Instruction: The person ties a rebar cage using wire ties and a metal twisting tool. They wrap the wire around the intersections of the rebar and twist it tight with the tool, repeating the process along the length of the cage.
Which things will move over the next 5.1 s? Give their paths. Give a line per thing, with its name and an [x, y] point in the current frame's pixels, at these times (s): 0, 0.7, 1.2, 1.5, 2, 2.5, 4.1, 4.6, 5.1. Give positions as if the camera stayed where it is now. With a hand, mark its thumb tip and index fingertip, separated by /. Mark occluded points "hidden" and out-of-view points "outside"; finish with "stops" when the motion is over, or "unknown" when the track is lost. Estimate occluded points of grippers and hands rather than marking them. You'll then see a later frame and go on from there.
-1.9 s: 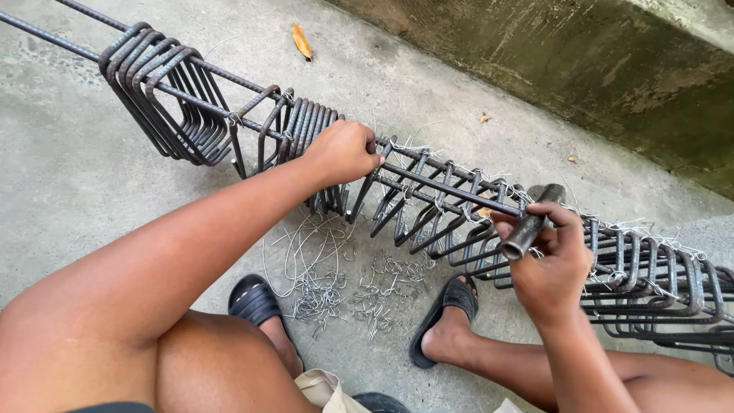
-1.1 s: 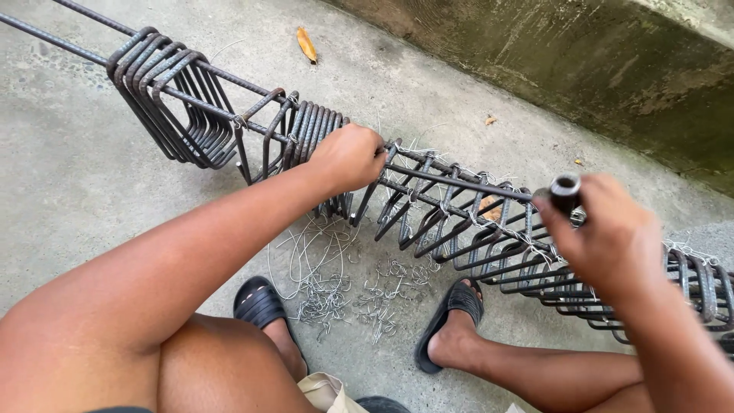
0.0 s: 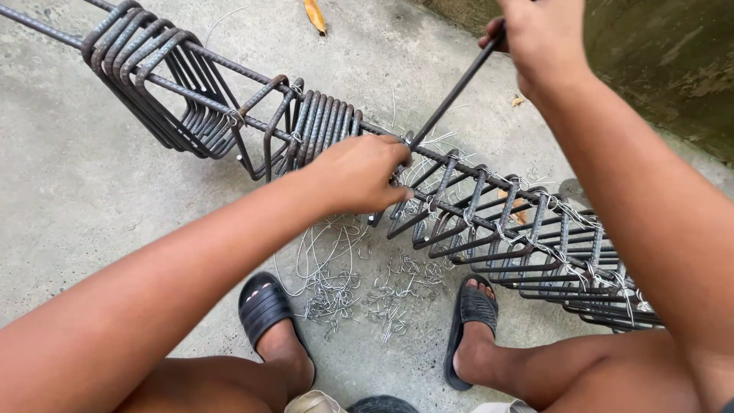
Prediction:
metal T-handled hook twisting tool: [461, 87] [499, 108] [499, 110] [514, 122] [489, 95] [465, 89] hidden [436, 72] [395, 70]
left hand: [402, 195]/[395, 165] [385, 216]/[424, 138] [395, 217]/[430, 140] [396, 214]/[430, 142] [396, 211]/[428, 139] [401, 212]/[423, 140] [399, 207]/[430, 128] [408, 197]/[405, 124] [377, 192]/[390, 135]
right hand: outside [560, 39]/[572, 38] [567, 31]/[577, 39] [594, 49]/[601, 57] outside/[562, 17] outside unknown

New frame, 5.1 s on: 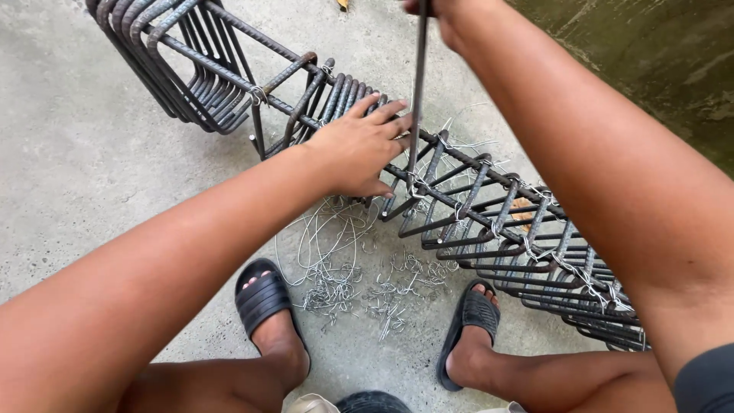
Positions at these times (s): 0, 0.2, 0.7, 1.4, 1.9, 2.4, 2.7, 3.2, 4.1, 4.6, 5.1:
metal T-handled hook twisting tool: [420, 69] [389, 92] [213, 135] [390, 260] [453, 271] [508, 252] [512, 251] [528, 216] [578, 310] [565, 342] [566, 342]
thin silver wire tie: [413, 184] [415, 195] [418, 196] [422, 198] [409, 201] [414, 205] [420, 204] [427, 201] [428, 215] stops
left hand: [391, 198]/[409, 138] [365, 191]/[386, 143] outside/[395, 410] [364, 380]/[371, 369] outside/[389, 395] [400, 268]/[372, 249] [390, 213]/[422, 142] [412, 222]/[447, 142] [385, 207]/[432, 136] [392, 215]/[439, 141] [393, 214]/[443, 147]
right hand: outside outside/[347, 8] [181, 152]/[212, 164] [344, 317]/[350, 316] [512, 365]/[497, 352] [581, 313]/[567, 302] [592, 308]/[579, 305] [613, 244]/[598, 240] [629, 294]/[628, 323] [619, 361]/[629, 382] [624, 367]/[631, 383]

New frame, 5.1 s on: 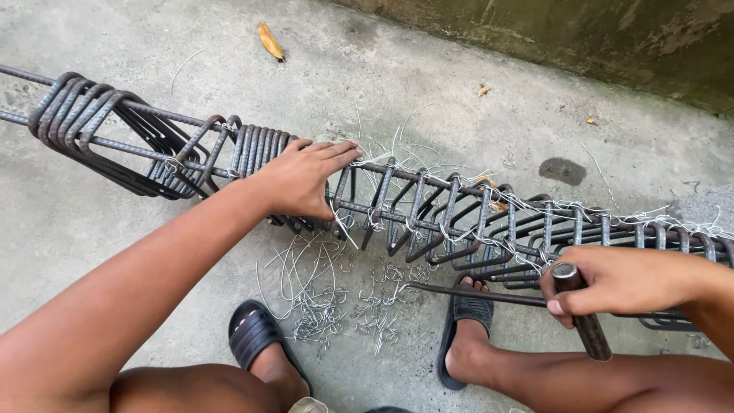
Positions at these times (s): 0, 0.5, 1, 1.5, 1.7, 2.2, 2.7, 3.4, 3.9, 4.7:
metal T-handled hook twisting tool: [507, 298] [502, 297] [507, 295] [508, 291] [510, 293] [511, 293] [512, 296] [472, 211] [372, 182] [406, 172]
thin silver wire tie: [338, 216] [338, 216] [344, 217] [375, 220] [378, 219] [378, 217] [375, 217] [344, 212] stops
left hand: [332, 221]/[360, 149] [341, 223]/[362, 147] [347, 237]/[365, 150] [358, 230]/[370, 149] [367, 225]/[373, 142] [376, 208]/[364, 149] [375, 209]/[371, 143] [354, 222]/[351, 151] [358, 223]/[352, 150] [366, 205]/[356, 148]
right hand: [559, 308]/[572, 321] [555, 309]/[568, 322] [564, 315]/[576, 326] [560, 311]/[577, 324] [561, 312]/[577, 325] [563, 313]/[579, 330] [580, 334]/[619, 322] [491, 259]/[514, 270] [355, 262]/[371, 282] [384, 243]/[398, 250]

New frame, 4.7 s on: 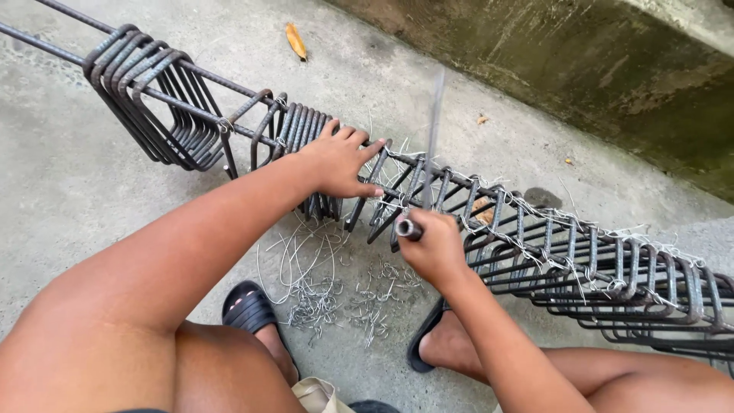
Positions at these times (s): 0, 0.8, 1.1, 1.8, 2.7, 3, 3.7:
metal T-handled hook twisting tool: [429, 166] [608, 77] [569, 127] [420, 156] [432, 174] [485, 184] [540, 196]
left hand: [386, 193]/[380, 143] [360, 206]/[384, 138] [358, 206]/[375, 137] [363, 235]/[356, 191] [339, 158]/[321, 162] [329, 152]/[323, 148] [318, 111]/[305, 117]
right hand: [399, 230]/[413, 236] [601, 146]/[625, 169] [576, 186]/[596, 204] [480, 209]/[453, 169] [491, 197]/[463, 169] [538, 200]/[515, 179] [594, 211]/[583, 198]

